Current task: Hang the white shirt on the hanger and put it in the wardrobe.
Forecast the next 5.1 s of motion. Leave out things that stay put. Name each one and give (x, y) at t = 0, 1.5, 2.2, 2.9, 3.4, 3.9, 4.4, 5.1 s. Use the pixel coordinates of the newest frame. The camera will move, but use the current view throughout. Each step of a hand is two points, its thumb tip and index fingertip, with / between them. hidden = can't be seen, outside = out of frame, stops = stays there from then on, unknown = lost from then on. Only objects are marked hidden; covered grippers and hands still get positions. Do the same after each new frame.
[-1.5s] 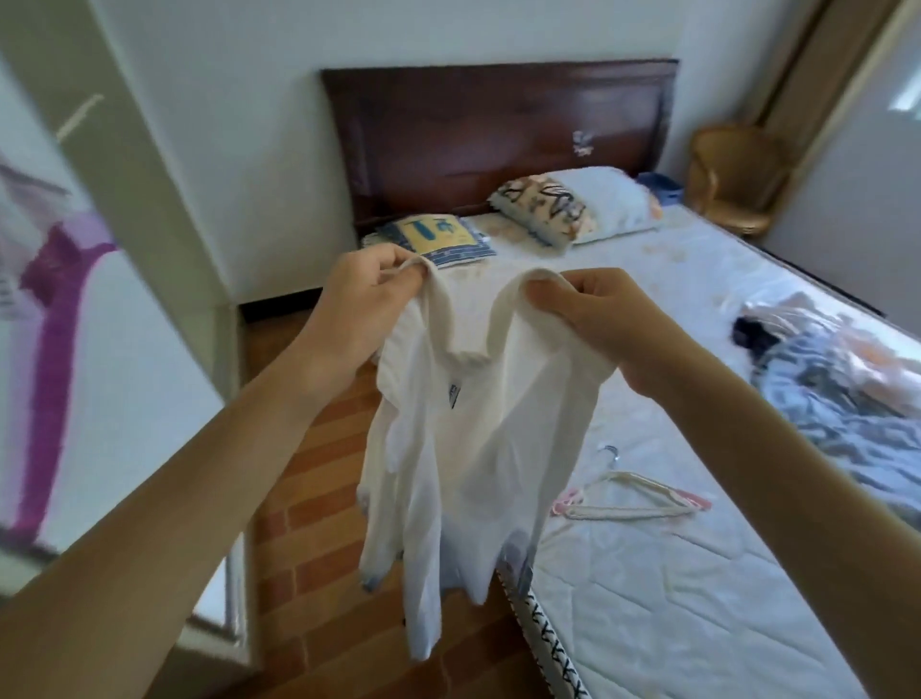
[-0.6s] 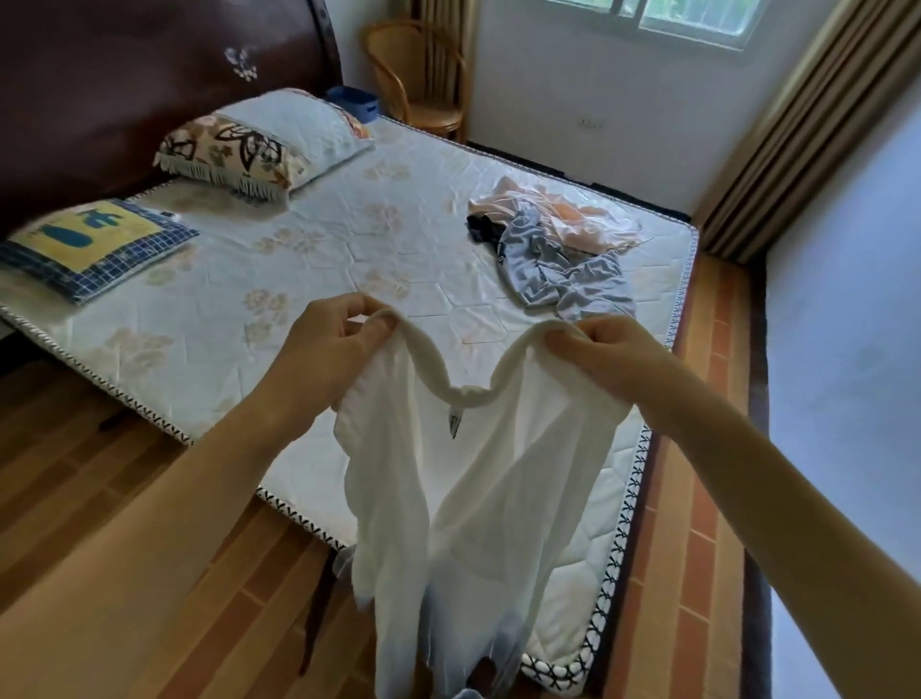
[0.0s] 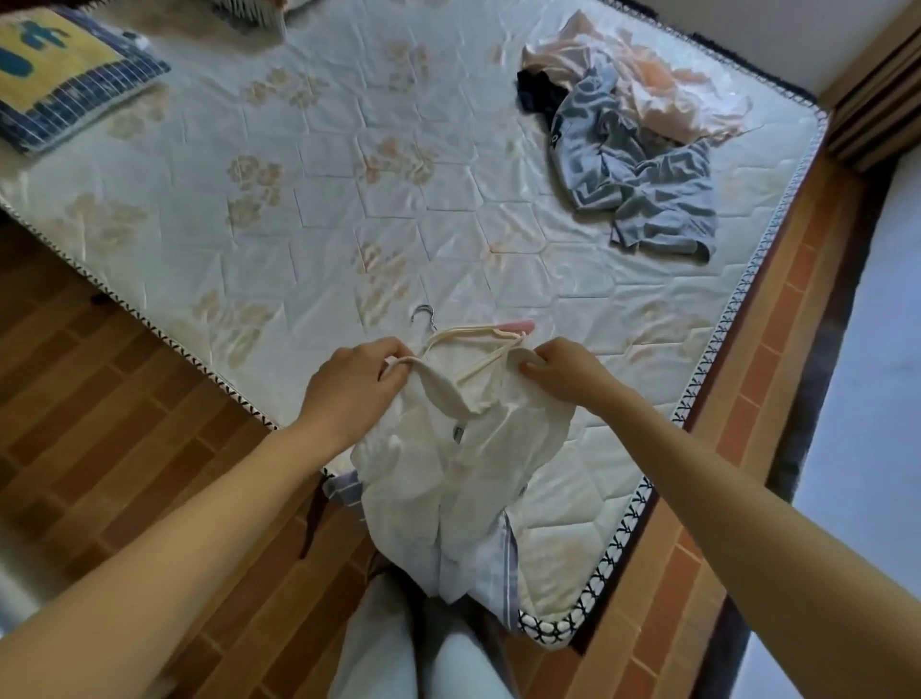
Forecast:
white shirt with dark hem: (453, 476) (430, 417) (417, 418) (239, 322) (126, 186) (176, 90) hidden (257, 66)
cream hanger with pink tips: (463, 346) (440, 330) (491, 211) hidden hidden hidden hidden hidden
left hand: (405, 353)/(413, 362) (407, 356)/(412, 358) (381, 258)/(393, 254) outside unknown
right hand: (526, 357)/(541, 378) (453, 322)/(446, 319) (509, 176)/(500, 174) unknown

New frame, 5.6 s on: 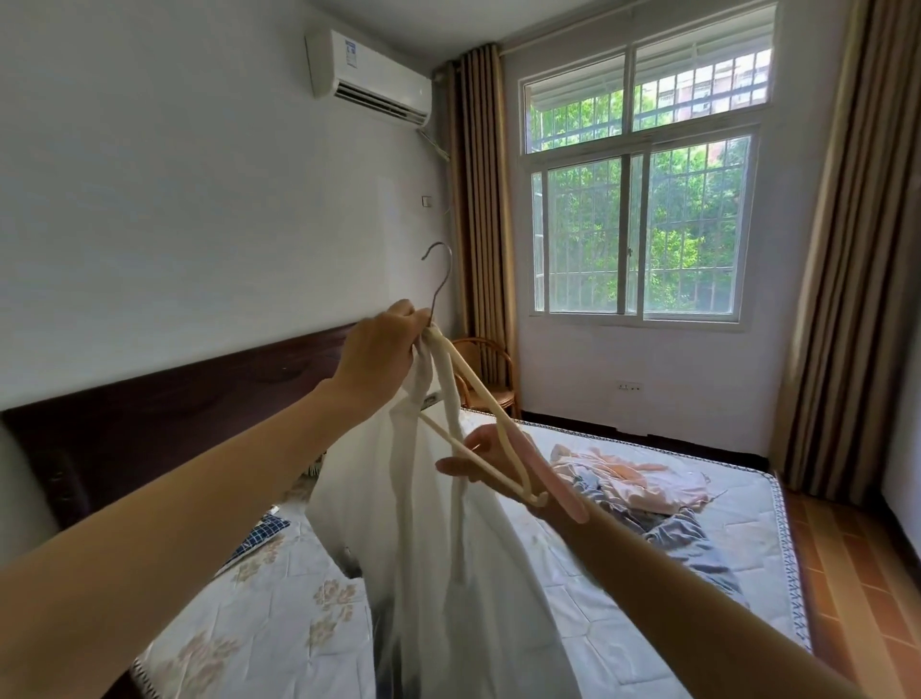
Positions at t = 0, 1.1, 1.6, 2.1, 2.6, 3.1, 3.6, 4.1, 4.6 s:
white shirt with dark hem: (432, 562) (382, 530) (382, 547) (394, 556) (418, 555) (457, 558) (478, 560) (487, 555) (473, 563)
cream hanger with pink tips: (460, 396) (417, 390) (411, 395) (409, 396) (412, 401) (437, 414) (460, 416) (486, 407) (476, 422)
left hand: (418, 337)/(423, 324) (386, 344)/(404, 305) (363, 359)/(380, 307) (349, 370)/(352, 340) (351, 378)/(365, 356) (382, 386)/(389, 384) (390, 416)/(396, 413) (373, 418)/(385, 415) (374, 421)/(366, 448)
right hand: (435, 458)/(456, 463) (527, 385)/(527, 383) (523, 383)/(526, 380) (464, 378)/(463, 384) (443, 404)/(455, 395) (478, 390)/(494, 394) (516, 389)/(518, 388) (537, 386)/(533, 383) (524, 400)/(520, 401)

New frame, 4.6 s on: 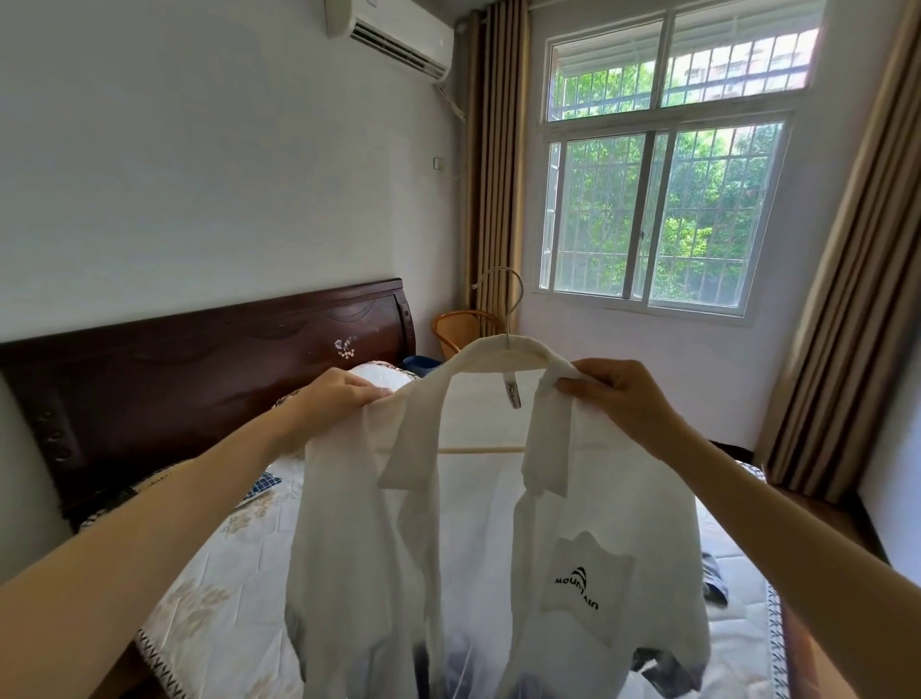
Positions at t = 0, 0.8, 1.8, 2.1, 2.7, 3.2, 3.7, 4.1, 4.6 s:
white shirt with dark hem: (489, 540) (493, 536) (520, 557) (508, 559) (483, 564) (483, 553) (458, 558) (453, 563) (458, 541)
cream hanger with pink tips: (501, 396) (525, 382) (517, 411) (511, 408) (498, 410) (490, 394) (469, 401) (477, 404) (436, 378)
left hand: (392, 387)/(381, 414) (323, 375)/(325, 368) (389, 383)/(403, 374) (438, 395)/(438, 387) (436, 395)/(412, 422) (422, 372)/(390, 397) (399, 378)/(378, 397) (393, 376)/(378, 396) (358, 367)/(347, 397)
right hand: (556, 377)/(550, 378) (583, 373)/(577, 377) (578, 401)/(567, 398) (569, 398)/(559, 396) (558, 398)/(549, 395) (552, 404)/(553, 373) (582, 376)/(571, 384) (572, 387)/(569, 405) (595, 380)/(605, 347)

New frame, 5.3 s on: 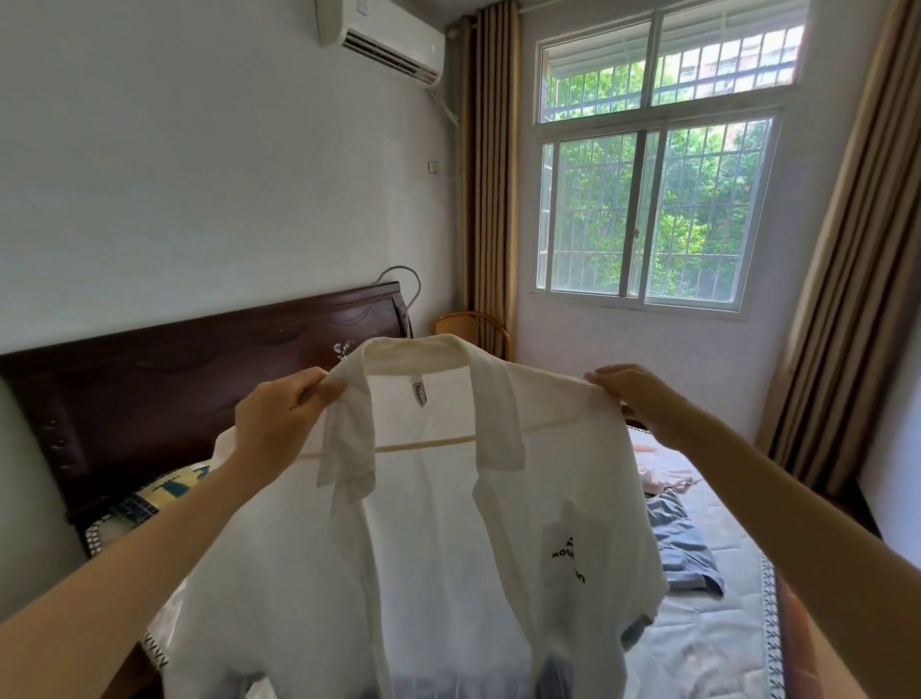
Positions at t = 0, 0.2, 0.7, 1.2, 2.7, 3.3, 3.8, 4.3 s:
white shirt with dark hem: (424, 533) (426, 539) (441, 546) (428, 544) outside outside outside outside
cream hanger with pink tips: (417, 392) (422, 393) (440, 401) (415, 388) outside outside outside outside
left hand: (340, 376)/(336, 400) (351, 375)/(346, 400) (361, 378)/(348, 407) (337, 366)/(325, 398) outside outside outside outside
right hand: (583, 377)/(579, 387) (582, 370)/(575, 386) (531, 362)/(525, 373) (495, 360)/(509, 378) outside outside outside outside

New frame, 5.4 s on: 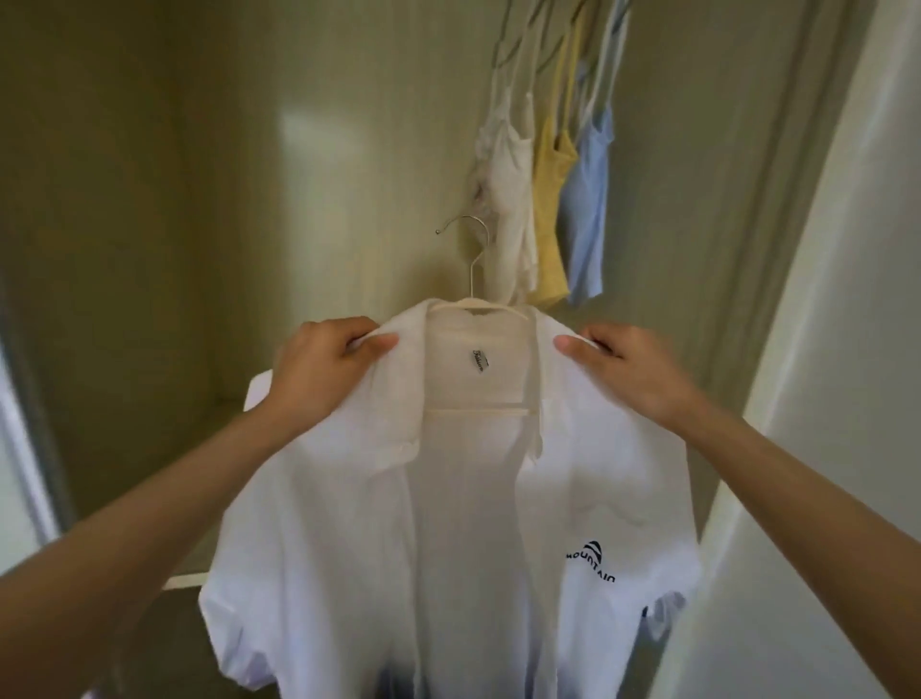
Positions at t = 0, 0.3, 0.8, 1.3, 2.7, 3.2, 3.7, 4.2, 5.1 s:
white shirt with dark hem: (460, 519) (391, 488) (400, 380) (395, 316) (259, 146) (226, 136) (197, 129) (138, 114) (240, 189)
cream hanger with pink tips: (475, 357) (395, 328) (352, 195) (367, 74) outside outside outside outside outside
left hand: (396, 326)/(372, 360) (316, 295)/(283, 332) (313, 197)/(307, 230) (325, 85)/(331, 108) outside unknown
right hand: (557, 335)/(605, 364) (499, 339)/(530, 350) (479, 272)/(423, 246) (377, 104)/(366, 77) outside outside outside outside outside

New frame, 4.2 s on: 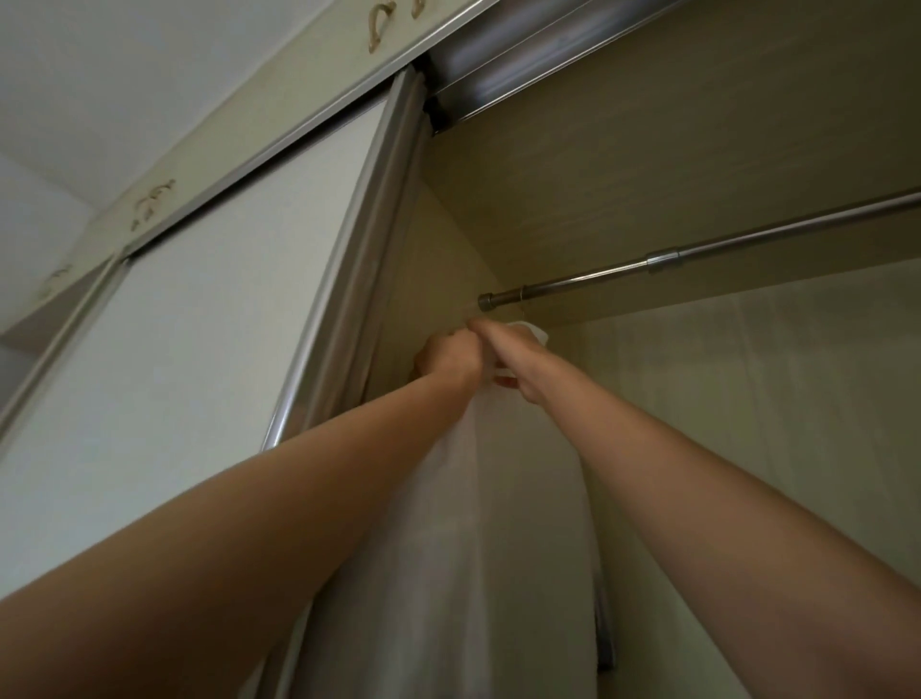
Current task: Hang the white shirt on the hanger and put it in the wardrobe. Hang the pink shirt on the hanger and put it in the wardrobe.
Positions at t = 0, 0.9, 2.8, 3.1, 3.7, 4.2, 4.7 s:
white shirt with dark hem: (475, 555) outside hidden hidden hidden hidden hidden
cream hanger with pink tips: (518, 339) (592, 327) hidden hidden hidden hidden hidden
left hand: (454, 339)/(455, 352) (126, 373)/(214, 452) unknown
right hand: (466, 321)/(467, 335) (453, 380)/(364, 413) unknown

